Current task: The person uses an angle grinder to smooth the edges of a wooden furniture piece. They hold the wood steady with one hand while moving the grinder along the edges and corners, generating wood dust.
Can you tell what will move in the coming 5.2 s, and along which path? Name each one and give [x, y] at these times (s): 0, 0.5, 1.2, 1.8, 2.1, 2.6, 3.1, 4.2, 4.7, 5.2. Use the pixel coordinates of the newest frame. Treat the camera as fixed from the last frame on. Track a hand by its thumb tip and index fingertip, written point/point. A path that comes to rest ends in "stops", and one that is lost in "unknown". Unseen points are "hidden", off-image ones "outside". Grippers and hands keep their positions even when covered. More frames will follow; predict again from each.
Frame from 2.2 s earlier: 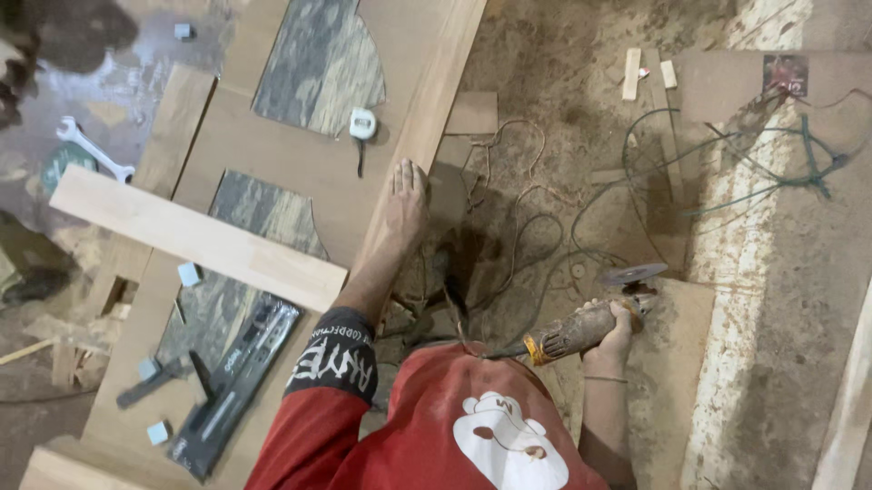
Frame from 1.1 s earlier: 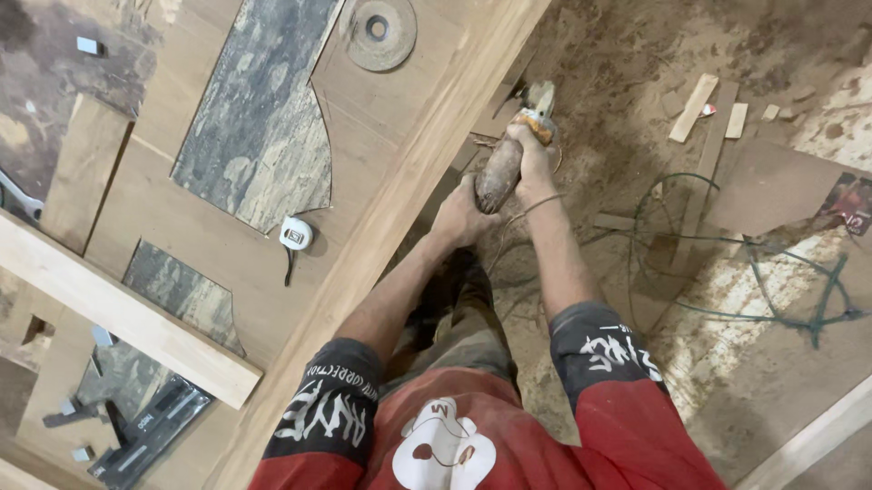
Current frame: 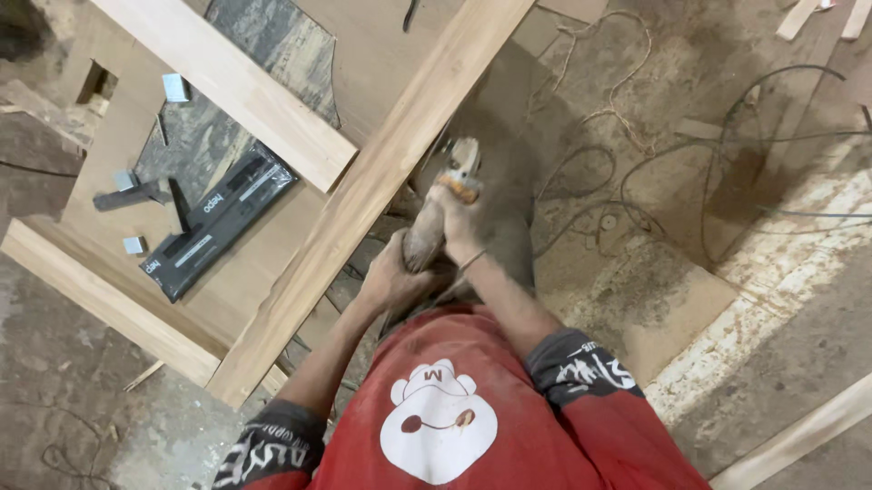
angle grinder: [439, 207] [451, 227] [487, 181] [353, 320] [374, 323] [479, 186] [451, 214] [354, 330] [427, 240] [382, 294]
left hand: [433, 277]/[409, 235] [443, 287]/[420, 247] [471, 248]/[451, 199] [350, 376]/[330, 332] [375, 378]/[352, 340] [466, 246]/[446, 200] [437, 276]/[414, 228] [343, 384]/[329, 338] [414, 296]/[395, 253] [368, 356]/[348, 305]
right hand: [432, 196]/[445, 186] [445, 203]/[456, 194] [486, 153]/[502, 141] [351, 305]/[361, 292] [367, 301]/[381, 287] [469, 169]/[484, 158] [447, 185]/[472, 169] [350, 310]/[370, 294] [419, 224]/[431, 215] [377, 279]/[399, 265]

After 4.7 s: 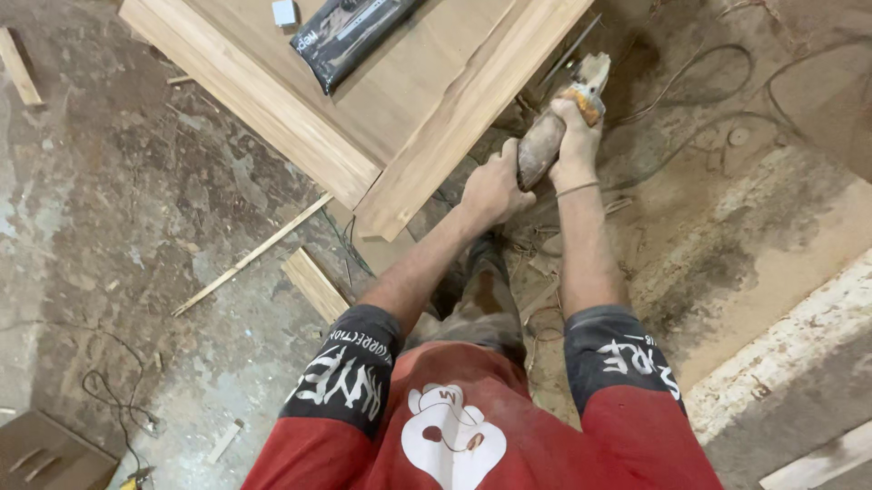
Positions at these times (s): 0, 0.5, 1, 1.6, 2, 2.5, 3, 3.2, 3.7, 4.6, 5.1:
angle grinder: [557, 125] [491, 195] [422, 275] [515, 251] [503, 274] [388, 267] [374, 183] [367, 172] [368, 173] [356, 186] [357, 187]
left hand: [533, 195]/[514, 144] [470, 266]/[449, 207] [421, 331]/[389, 278] [468, 302]/[474, 245] [445, 297]/[469, 249] [328, 243]/[379, 227] [313, 172]/[353, 148] [308, 163]/[345, 140] [306, 157]/[347, 129] [291, 172]/[341, 147] [293, 167]/[334, 152]
right hand: [552, 105]/[564, 96] [487, 176]/[511, 165] [421, 247]/[435, 236] [524, 234]/[523, 231] [526, 265]/[530, 262] [411, 268]/[416, 269] [378, 184]/[392, 204] [382, 167]/[398, 191] [382, 158]/[396, 181] [371, 185]/[386, 203] [366, 178]/[382, 193]

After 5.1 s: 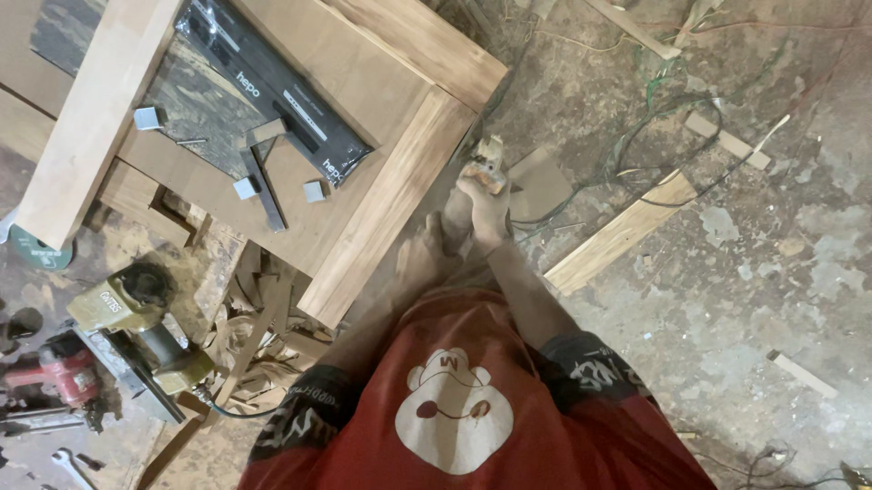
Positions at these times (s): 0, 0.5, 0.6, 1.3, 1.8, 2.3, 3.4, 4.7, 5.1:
angle grinder: [471, 191] [467, 208] [476, 202] [548, 210] [578, 248] [611, 219] [612, 190] [473, 191] [481, 169]
left hand: [456, 253]/[439, 217] [460, 267]/[431, 226] [470, 265]/[439, 226] [419, 225]/[391, 176] [454, 145]/[418, 100] [395, 261]/[373, 232] [397, 278]/[366, 242] [467, 249]/[443, 208] [474, 235]/[446, 193]
right hand: [461, 179]/[476, 166] [459, 183]/[464, 175] [466, 180]/[470, 172] [555, 190]/[554, 178] [606, 223]/[599, 214] [637, 191]/[630, 178] [633, 162]/[616, 155] [467, 158]/[493, 140] [463, 162]/[484, 147]

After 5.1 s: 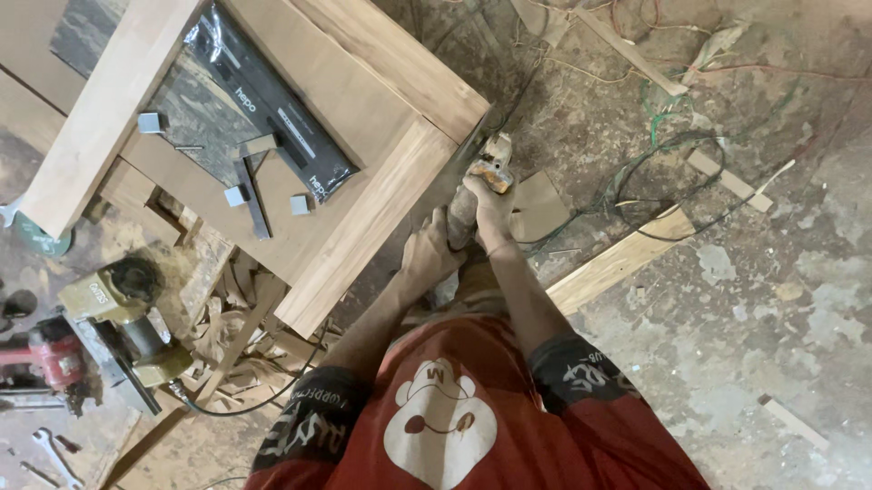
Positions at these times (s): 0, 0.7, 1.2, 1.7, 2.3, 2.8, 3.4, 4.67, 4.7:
angle grinder: [477, 191] [478, 206] [477, 202] [463, 215] [492, 193] [481, 212] [495, 227] [494, 213] [489, 217]
left hand: [465, 253]/[441, 211] [463, 261]/[437, 217] [472, 265]/[439, 216] [452, 276]/[431, 235] [467, 253]/[453, 207] [478, 290]/[443, 231] [490, 287]/[458, 234] [482, 277]/[457, 219] [480, 282]/[452, 223]
right hand: [459, 182]/[481, 169] [466, 189]/[473, 183] [469, 186]/[481, 176] [458, 198]/[477, 187] [474, 196]/[479, 191] [476, 203]/[488, 193] [485, 217]/[487, 210] [485, 200]/[487, 192] [483, 200]/[486, 192]

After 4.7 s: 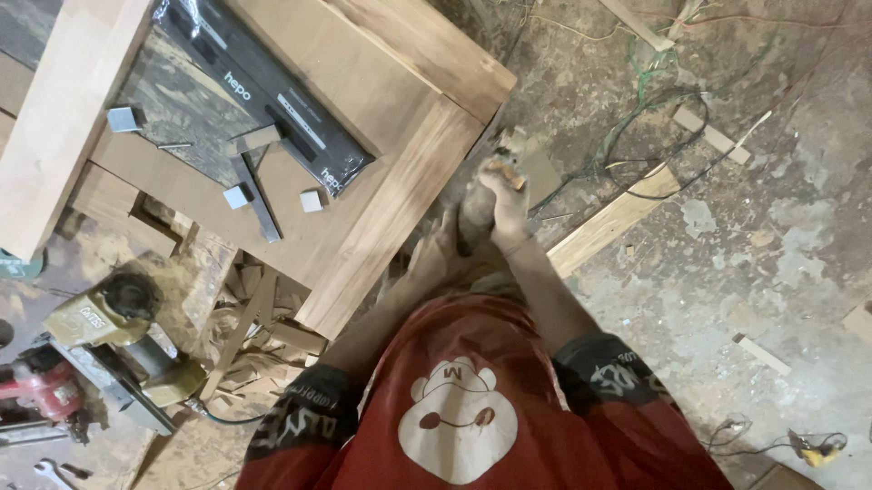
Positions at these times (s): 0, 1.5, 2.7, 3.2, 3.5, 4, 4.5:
angle grinder: [489, 191] [463, 201] [456, 213] [479, 177] [440, 220] [391, 277] [458, 197]
left hand: [484, 257]/[452, 200] [454, 263]/[432, 208] [452, 273]/[424, 222] [469, 243]/[443, 187] [431, 283]/[411, 233] [386, 335]/[363, 283] [447, 263]/[424, 207]
right hand: [482, 174]/[485, 165] [459, 172]/[461, 166] [452, 187]/[457, 178] [468, 167]/[473, 158] [428, 209]/[441, 195] [390, 250]/[403, 233] [446, 192]/[454, 180]

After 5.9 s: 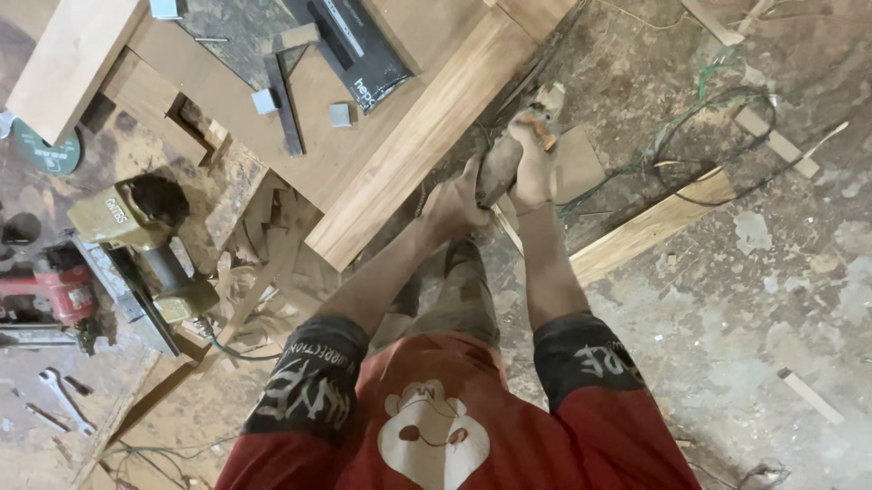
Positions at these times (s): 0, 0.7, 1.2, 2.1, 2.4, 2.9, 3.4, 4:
angle grinder: [514, 147] [442, 221] [388, 273] [573, 284] [605, 285] [533, 263] [473, 267] [485, 262]
wood-framed furniture panel: [334, 82] [334, 82] [334, 82] [300, 35] outside [349, 187] stops
left hand: [485, 208]/[473, 150] [425, 282]/[405, 224] [393, 333]/[357, 281] [371, 166]/[369, 175] [451, 135]/[439, 145] [480, 288]/[471, 252] [465, 326]/[448, 275] [477, 324]/[460, 279]
right hand: [506, 145]/[509, 137] [432, 206]/[453, 190] [390, 243]/[416, 230] [606, 265]/[605, 255] [634, 271]/[631, 261] [547, 247]/[548, 238] [470, 252]/[472, 244] [484, 249]/[486, 239]

